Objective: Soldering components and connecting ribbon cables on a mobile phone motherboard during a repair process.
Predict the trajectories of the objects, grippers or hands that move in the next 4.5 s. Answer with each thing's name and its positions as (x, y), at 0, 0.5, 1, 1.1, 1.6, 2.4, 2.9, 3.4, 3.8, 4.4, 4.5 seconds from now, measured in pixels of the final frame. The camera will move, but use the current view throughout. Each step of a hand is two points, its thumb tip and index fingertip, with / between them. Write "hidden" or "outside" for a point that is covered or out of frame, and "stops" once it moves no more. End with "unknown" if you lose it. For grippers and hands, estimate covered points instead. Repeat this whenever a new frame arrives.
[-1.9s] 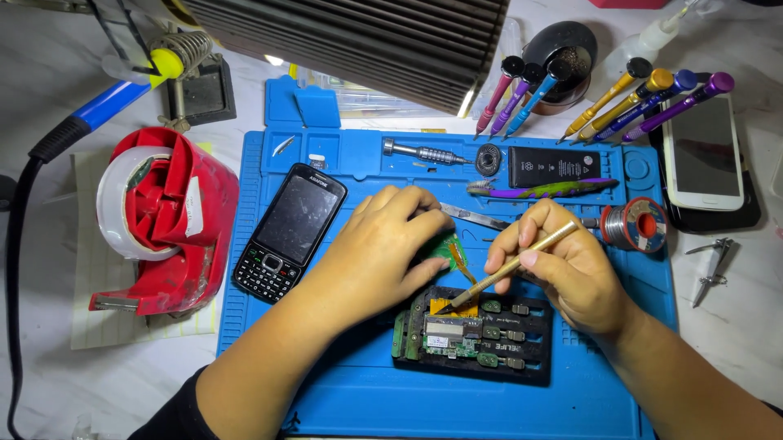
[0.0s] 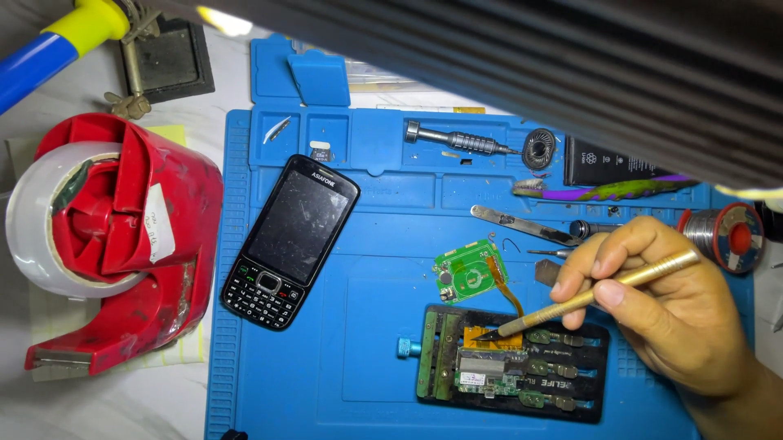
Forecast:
gold-handled craft knife: (592, 296) (603, 286) (607, 285) (584, 276) (600, 261) (773, 269) (628, 271) (626, 268) (605, 271) (611, 277) (614, 277)
small green circuit board with ribbon cable: (470, 271) (470, 271) (470, 271) (470, 271) (479, 283) (530, 302) (494, 308) (493, 319) stops
right hand: (602, 286)/(602, 278) (621, 278)/(620, 267) (671, 250)/(648, 272) (640, 246)/(632, 280) (606, 235)/(636, 189) outside (669, 245)/(695, 235) (661, 242)/(687, 233) (645, 244)/(671, 235) (649, 251)/(681, 238) (646, 254)/(680, 240)

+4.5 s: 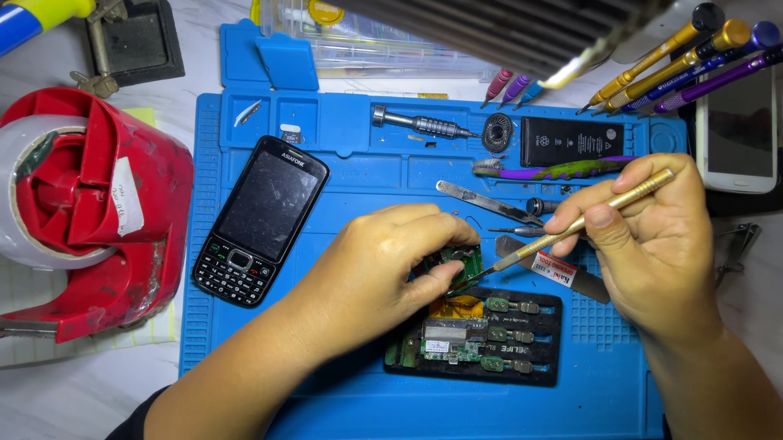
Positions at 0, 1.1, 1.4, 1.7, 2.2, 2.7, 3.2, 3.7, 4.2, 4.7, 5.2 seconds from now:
gold-handled craft knife: (566, 230) (567, 233) (569, 233) (587, 277) (599, 348) (593, 259) (567, 230) (592, 239) (596, 265) (563, 246) (593, 237)
small green circuit board with ribbon cable: (459, 266) (464, 268) (469, 270) (480, 293) (479, 288) (476, 283) (474, 277) (475, 277) (474, 281) (473, 277) (472, 271)
left hand: (456, 265)/(471, 247) (455, 270)/(470, 260) (460, 272)/(473, 265) (473, 288)/(486, 281) (483, 304)/(501, 294) (479, 294)/(499, 274) (465, 276)/(488, 264) (466, 274)/(489, 262) (468, 277)/(489, 269) (465, 272)/(489, 265) (464, 271)/(488, 253)
right hand: (593, 206)/(621, 193) (587, 224)/(611, 204) (587, 223)/(613, 206) (593, 284)/(633, 263) (587, 358)/(618, 343) (592, 264)/(632, 245) (569, 216)/(597, 204) (605, 235)/(633, 215) (598, 268)/(644, 248) (571, 239)/(598, 223) (609, 232)/(637, 216)

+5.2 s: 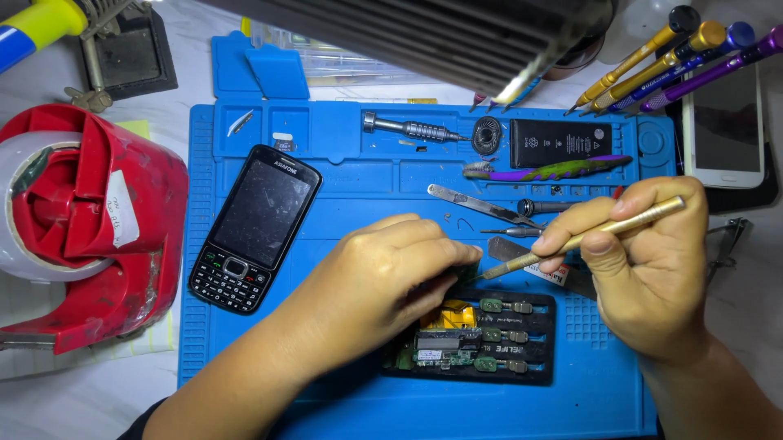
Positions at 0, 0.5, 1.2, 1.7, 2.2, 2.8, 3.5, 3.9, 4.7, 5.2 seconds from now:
gold-handled craft knife: (577, 241) (567, 239) (543, 223) (568, 232) (547, 242) (551, 242) (558, 244) (539, 250) (543, 241) (553, 235)
left hand: (453, 277)/(476, 259) (450, 280)/(475, 270) (452, 279)/(471, 262) (449, 280)/(472, 265) (450, 282)/(473, 266) (446, 281)/(467, 273) (445, 282)/(465, 271) (447, 282)/(464, 277) (443, 284)/(465, 272) (442, 290)/(463, 281)
right hand: (593, 235)/(620, 219) (573, 236)/(601, 219) (552, 207)/(568, 196) (582, 225)/(603, 207) (558, 233)/(582, 217) (563, 235)/(591, 217) (576, 238)/(602, 220) (548, 250)/(570, 229) (553, 236)/(580, 219) (566, 225)/(593, 208)

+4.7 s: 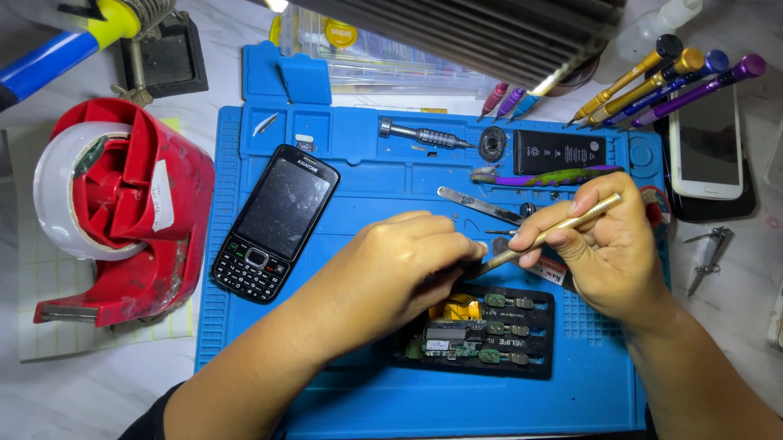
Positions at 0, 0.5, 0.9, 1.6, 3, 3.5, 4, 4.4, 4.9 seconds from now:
left hand: (457, 272)/(478, 261) (456, 278)/(475, 269) (459, 278)/(477, 267) (458, 274)/(476, 267) (461, 278)/(470, 271) (456, 283)/(465, 276) (463, 279)/(469, 273) stops
right hand: (557, 231)/(580, 217) (568, 222)/(592, 206) (570, 230)/(593, 215) (569, 239)/(591, 220) (549, 238)/(571, 222) (553, 232)/(571, 216) (558, 231)/(577, 216) (553, 233)/(571, 219) (574, 223)/(594, 206)

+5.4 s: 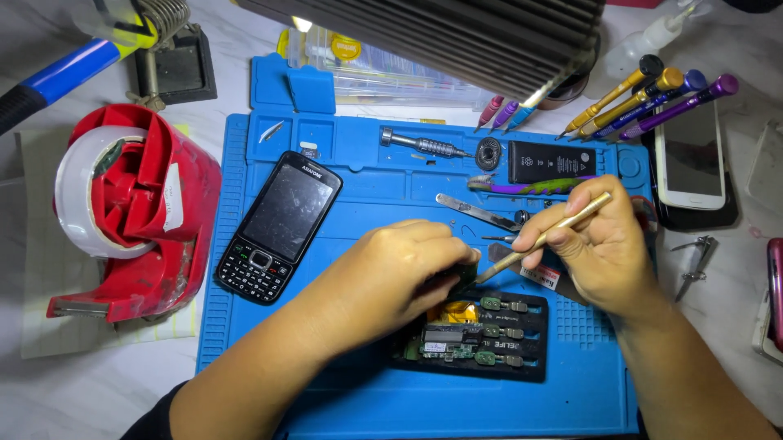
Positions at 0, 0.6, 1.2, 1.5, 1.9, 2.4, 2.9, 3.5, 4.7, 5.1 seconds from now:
gold-handled craft knife: (538, 241) (532, 247) (525, 253) (544, 243) (525, 254) (524, 252) (538, 249) (555, 251) (500, 286) (501, 291)
left hand: (460, 280)/(471, 271) (460, 280)/(471, 271) (462, 283)/(471, 273) (458, 286)/(471, 273) (462, 283)/(473, 270) (459, 283)/(472, 273) (459, 288)/(474, 277) (460, 287)/(472, 269) (468, 270)/(454, 256) (473, 279)/(458, 264)
right hand: (552, 232)/(572, 218) (551, 234)/(568, 220) (541, 243)/(554, 228) (556, 233)/(574, 219) (544, 242)/(556, 229) (545, 241)/(561, 227) (556, 236)/(570, 225) (569, 248)/(587, 230) (557, 294)/(515, 281) (521, 291)/(532, 297)

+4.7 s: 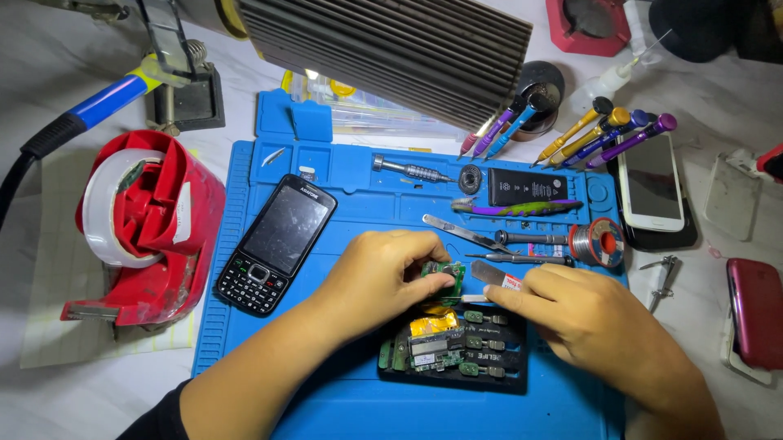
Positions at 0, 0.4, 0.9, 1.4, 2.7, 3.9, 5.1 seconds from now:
gold-handled craft knife: (480, 298) (480, 301) (479, 298) (477, 304) (472, 306) (467, 309) (480, 301)
right hand: (532, 305)/(493, 293) (498, 301)/(508, 307) (494, 297)/(502, 297) (497, 311)/(498, 314) (495, 303)/(499, 310) (494, 310)/(497, 317) (500, 298)/(506, 302)

